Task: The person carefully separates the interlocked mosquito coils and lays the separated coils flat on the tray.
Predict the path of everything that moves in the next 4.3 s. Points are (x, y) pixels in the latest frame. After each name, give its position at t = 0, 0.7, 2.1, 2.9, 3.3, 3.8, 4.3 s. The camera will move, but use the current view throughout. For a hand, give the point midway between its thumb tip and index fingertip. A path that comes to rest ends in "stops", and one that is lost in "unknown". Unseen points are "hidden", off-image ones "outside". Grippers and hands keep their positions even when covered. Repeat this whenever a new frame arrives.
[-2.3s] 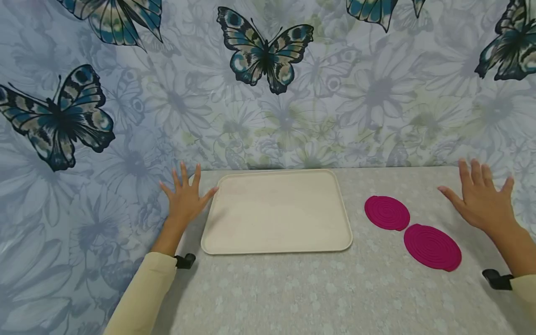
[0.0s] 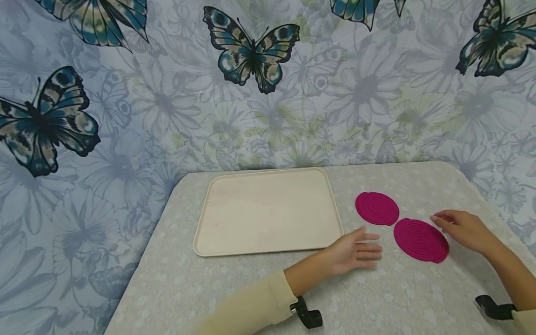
pink spiral mosquito coil: (421, 240) (421, 243) hidden (381, 227) (346, 216) (315, 206) (299, 199)
pink spiral mosquito coil: (421, 240) (421, 243) hidden (381, 227) (346, 216) (315, 206) (299, 199)
left hand: (366, 232) (377, 233) (383, 237) (353, 232) (321, 219) (291, 208) (274, 197)

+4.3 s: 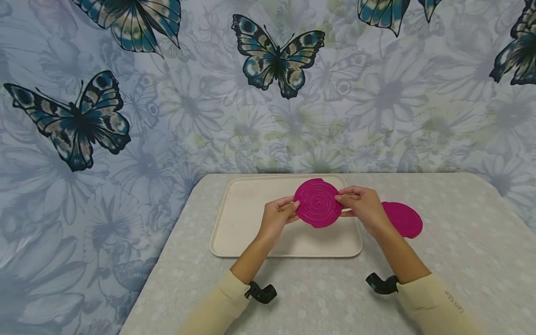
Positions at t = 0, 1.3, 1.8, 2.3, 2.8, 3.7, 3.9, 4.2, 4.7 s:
right hand: (331, 196) (326, 194) (327, 193) (327, 192) (327, 192) (326, 186) (324, 185) stops

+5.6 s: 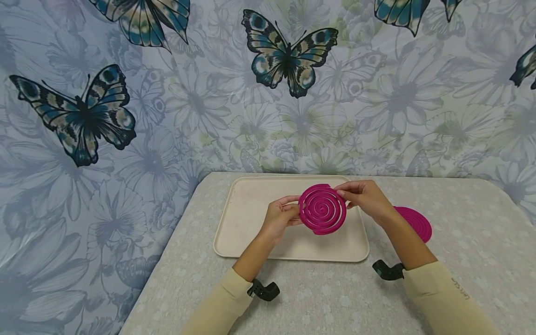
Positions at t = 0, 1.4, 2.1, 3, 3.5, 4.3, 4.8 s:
pink spiral mosquito coil: (322, 208) (324, 210) (324, 210) (326, 221) (326, 221) (318, 212) (317, 205)
pink spiral mosquito coil: (323, 209) (326, 211) (324, 211) (328, 222) (328, 222) (319, 212) (320, 204)
right hand: (329, 191) (333, 198) (329, 189) (312, 200) (316, 202) (320, 201) (316, 211)

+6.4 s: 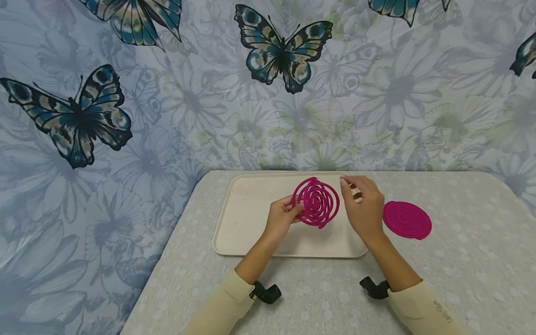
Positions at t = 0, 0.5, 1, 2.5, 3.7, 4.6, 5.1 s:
pink spiral mosquito coil: (315, 202) (315, 204) (316, 206) (317, 208) (299, 201) (302, 203) (303, 204)
pink spiral mosquito coil: (317, 202) (316, 205) (317, 207) (320, 209) (301, 201) (307, 200) (309, 200)
right hand: (329, 183) (326, 191) (324, 198) (318, 198) (302, 215) (306, 210) (308, 209)

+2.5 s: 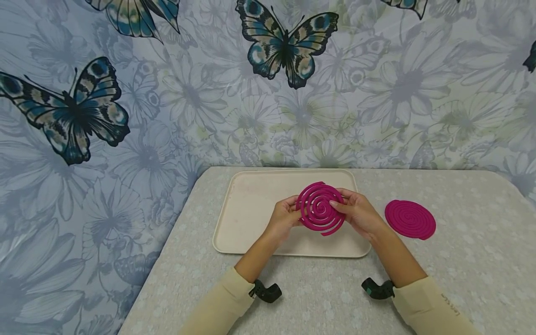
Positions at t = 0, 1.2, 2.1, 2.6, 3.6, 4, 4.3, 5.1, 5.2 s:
pink spiral mosquito coil: (320, 207) (301, 199) (304, 202) (306, 203) (310, 203) (312, 205) (310, 205) (300, 201) (300, 202)
pink spiral mosquito coil: (322, 208) (303, 200) (309, 200) (311, 199) (314, 204) (316, 207) (314, 207) (302, 202) (303, 203)
left hand: (303, 204) (291, 200) (298, 200) (300, 201) (299, 202) (300, 204) (300, 204) (292, 200) (293, 200)
right hand: (321, 197) (304, 215) (309, 210) (310, 208) (325, 188) (319, 200) (318, 200) (304, 215) (302, 216)

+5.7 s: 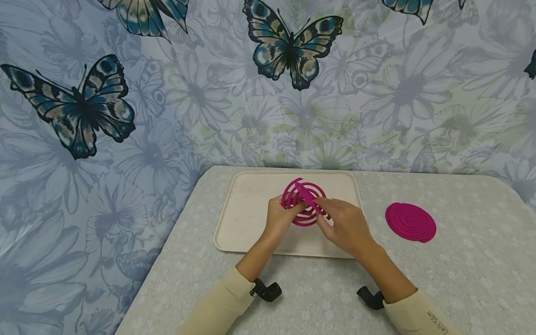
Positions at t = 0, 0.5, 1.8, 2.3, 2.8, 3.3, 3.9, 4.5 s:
pink spiral mosquito coil: (304, 204) (306, 204) (306, 202) (308, 204) (305, 204) (285, 196) (259, 190) (253, 192)
pink spiral mosquito coil: (311, 200) (318, 200) (326, 202) (326, 202) (326, 202) (336, 198) (312, 194) (291, 192)
left hand: (300, 199) (303, 202) (291, 194) (302, 199) (298, 198) (274, 188) (243, 183) (236, 185)
right hand: (310, 208) (316, 204) (326, 193) (323, 191) (322, 190) (336, 185) (312, 187) (292, 186)

